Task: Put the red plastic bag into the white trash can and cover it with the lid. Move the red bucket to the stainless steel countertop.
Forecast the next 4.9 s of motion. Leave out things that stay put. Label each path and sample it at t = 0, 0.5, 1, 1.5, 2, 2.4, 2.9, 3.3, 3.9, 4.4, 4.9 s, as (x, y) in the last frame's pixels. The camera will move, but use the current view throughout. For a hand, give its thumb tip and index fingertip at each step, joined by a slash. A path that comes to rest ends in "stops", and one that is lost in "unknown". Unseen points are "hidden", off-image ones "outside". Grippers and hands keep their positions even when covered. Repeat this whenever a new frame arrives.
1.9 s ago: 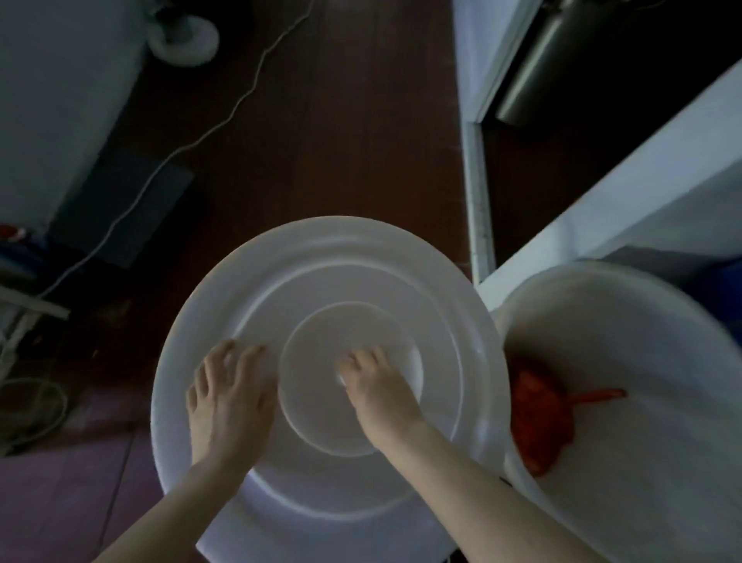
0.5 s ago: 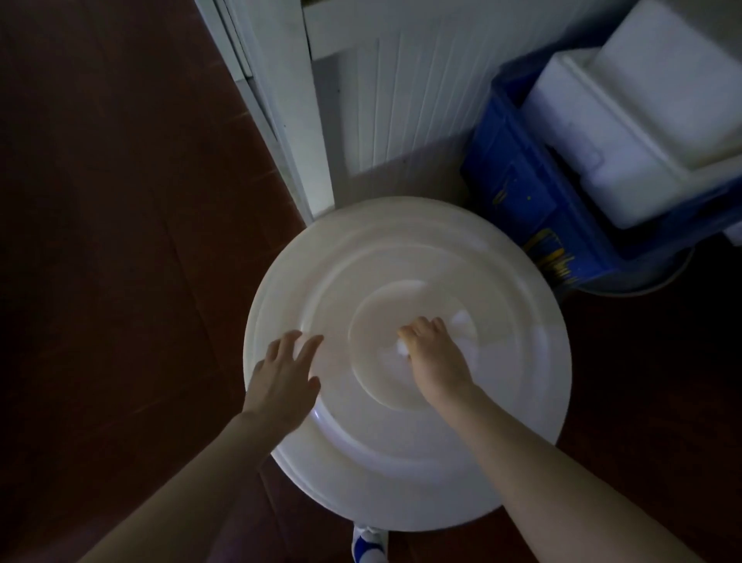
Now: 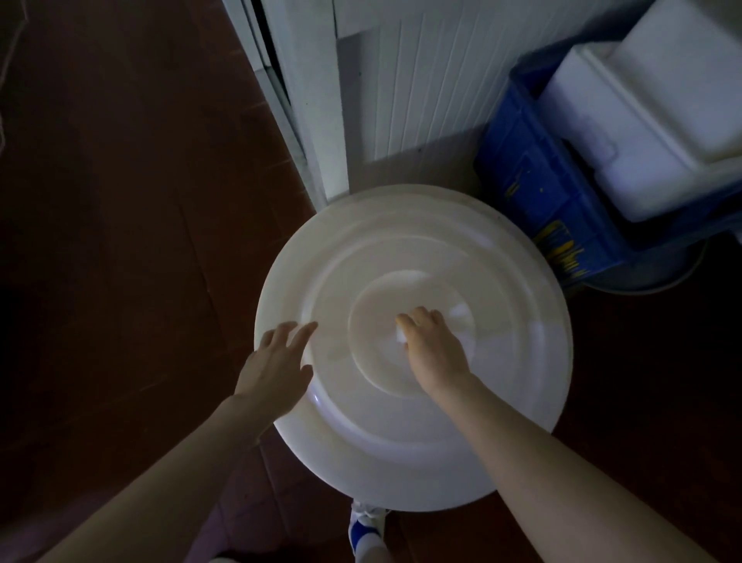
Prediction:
left hand: (309, 361)/(312, 315) (92, 455)/(78, 405) unknown
right hand: (412, 336)/(400, 316) (204, 404)/(200, 359) unknown

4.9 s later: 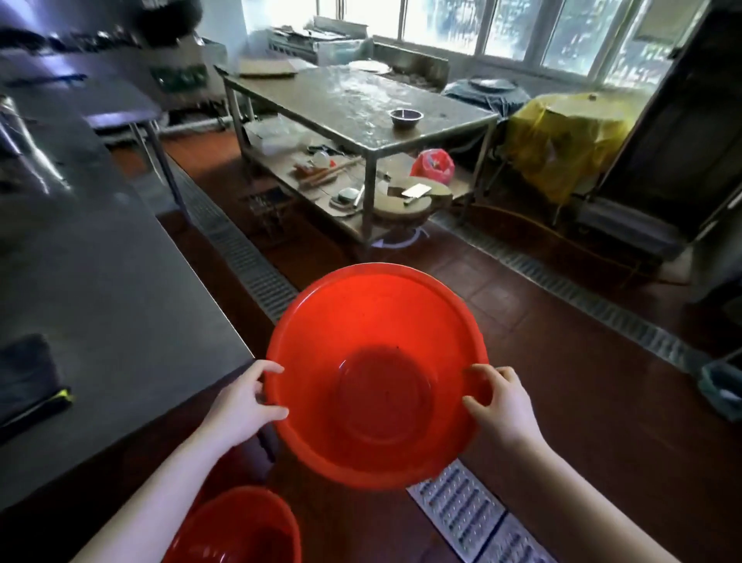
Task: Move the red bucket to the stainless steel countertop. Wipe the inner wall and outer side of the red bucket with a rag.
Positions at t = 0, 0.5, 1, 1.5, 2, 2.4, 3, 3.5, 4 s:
red bucket with wire handle: (377, 374) (256, 192) (54, 180) outside outside outside stops
dark gray and yellow rag: (28, 385) (28, 385) (28, 385) (28, 385) (28, 385) (28, 385) outside (5, 361) (28, 183)
left hand: (283, 421)/(285, 379) (171, 210)/(153, 185) outside outside outside (61, 295)/(35, 303) (31, 394)/(27, 418) (17, 346)/outside outside
right hand: (465, 403)/(463, 372) (312, 163)/(306, 147) (122, 129)/(107, 115) outside outside outside (35, 382)/outside (26, 343)/(9, 356) (25, 167)/outside

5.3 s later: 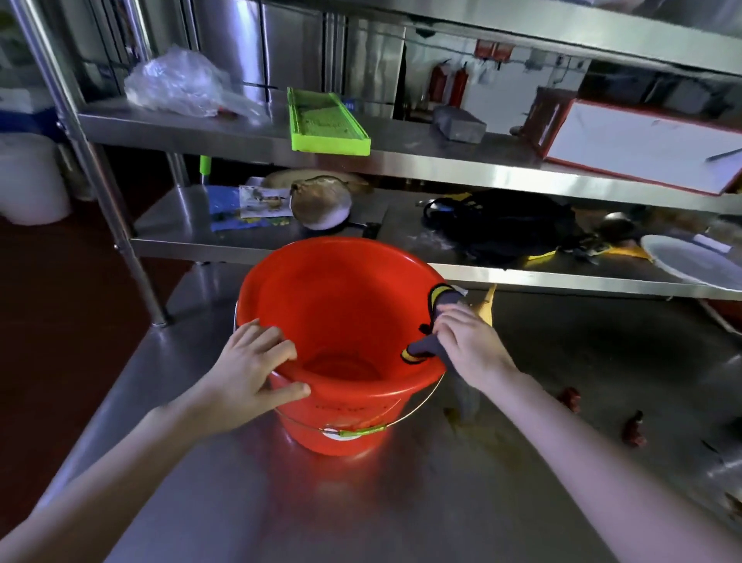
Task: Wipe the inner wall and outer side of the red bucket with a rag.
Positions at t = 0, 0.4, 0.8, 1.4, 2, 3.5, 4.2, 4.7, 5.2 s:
red bucket with wire handle: (344, 337) (328, 337) (333, 345) (320, 348) (318, 351) (312, 348) (299, 351) (290, 352) (292, 357)
dark gray and yellow rag: (441, 327) (423, 359) (422, 359) (405, 371) (414, 350) (390, 417) (383, 421) (376, 364) (393, 347)
left hand: (310, 383)/(289, 368) (350, 414)/(335, 384) (294, 389)/(280, 381) (329, 425)/(325, 405) (283, 431)/(274, 408) (308, 440)/(282, 425) (290, 444)/(264, 428) (309, 430)/(283, 423) (225, 442)/(223, 414)
right hand: (444, 320)/(439, 335) (415, 347)/(417, 366) (425, 348)/(423, 372) (400, 357)/(403, 380) (418, 339)/(420, 362) (346, 392)/(353, 415) (326, 399)/(333, 421) (359, 358)/(366, 381) (389, 337)/(395, 355)

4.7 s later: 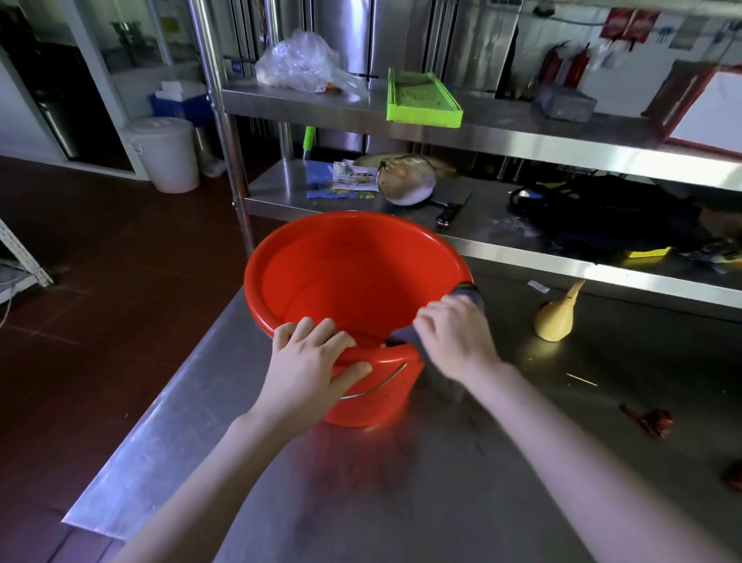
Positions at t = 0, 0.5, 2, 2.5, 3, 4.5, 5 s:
red bucket with wire handle: (359, 311) (360, 320) (353, 336) (349, 344) (323, 365) (303, 308) (286, 289)
dark gray and yellow rag: (438, 325) (457, 315) (438, 350) (444, 338) (413, 449) (320, 410) (324, 328)
left hand: (369, 362)/(348, 356) (301, 355)/(301, 338) (317, 384)/(303, 369) (306, 402)/(296, 380) (238, 422)/(202, 381) (247, 411)/(226, 405) (251, 393)/(242, 395)
right hand: (423, 312)/(426, 337) (454, 298)/(458, 321) (423, 337)/(427, 362) (443, 321)/(449, 346) (338, 443)/(357, 465) (288, 399)/(297, 373) (297, 323)/(307, 308)

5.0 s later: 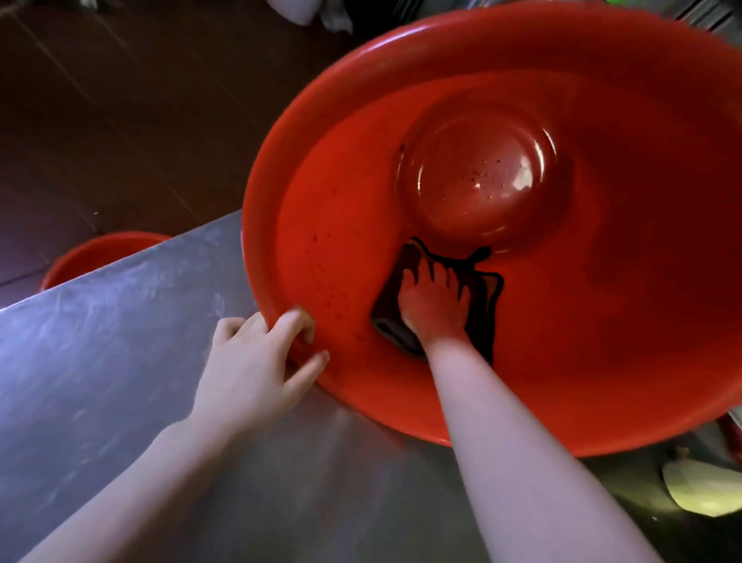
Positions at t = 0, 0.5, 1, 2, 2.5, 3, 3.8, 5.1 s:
red bucket with wire handle: (499, 226) (503, 236) (515, 248) (541, 282) (542, 279) (545, 282) (545, 285) (541, 278)
dark gray and yellow rag: (438, 304) (396, 335) (366, 374) (395, 347) (439, 318) (446, 307) (390, 371) (488, 333)
left hand: (322, 352)/(302, 342) (323, 346)/(302, 344) (320, 339)/(304, 349) (340, 328)/(334, 319) (347, 329)/(337, 314) (347, 351)/(347, 306) (350, 339)/(352, 317) (336, 328)/(346, 292)
right hand: (410, 272)/(427, 259) (375, 296)/(392, 271) (337, 345)/(354, 306) (374, 307)/(402, 278) (426, 277)/(445, 269) (435, 273)/(450, 263) (358, 340)/(379, 303) (458, 304)/(472, 288)

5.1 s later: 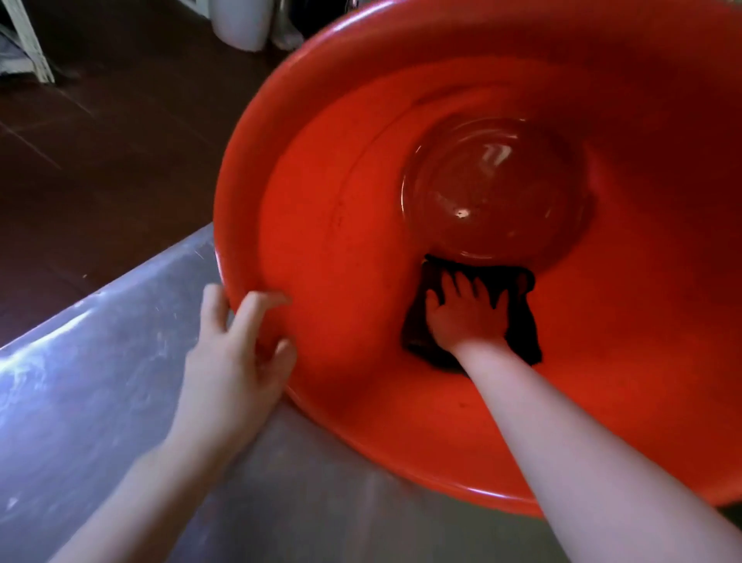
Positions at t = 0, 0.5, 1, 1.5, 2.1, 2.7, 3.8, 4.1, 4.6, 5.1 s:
red bucket with wire handle: (493, 244) (481, 237) (479, 238) (482, 239) (524, 271) (522, 269) (520, 275) (532, 290) (523, 283) (534, 268)
dark gray and yellow rag: (472, 313) (371, 338) (366, 361) (422, 295) (390, 376) (390, 378) (390, 370) (428, 343) (395, 377) (436, 305)
left hand: (287, 344)/(284, 304) (292, 351)/(285, 319) (285, 347)/(294, 317) (275, 290)/(263, 235) (320, 353)/(326, 334) (320, 356)/(326, 332) (346, 374)/(327, 340) (342, 384)/(328, 340) (350, 380)/(336, 333) (268, 304)/(259, 242)
right hand: (432, 290)/(447, 270) (340, 301)/(363, 267) (321, 330)/(344, 285) (394, 266)/(410, 247) (349, 342)/(374, 299) (344, 339)/(374, 296) (352, 342)/(380, 298) (404, 307)/(426, 285) (355, 350)/(379, 304) (408, 277)/(426, 258)

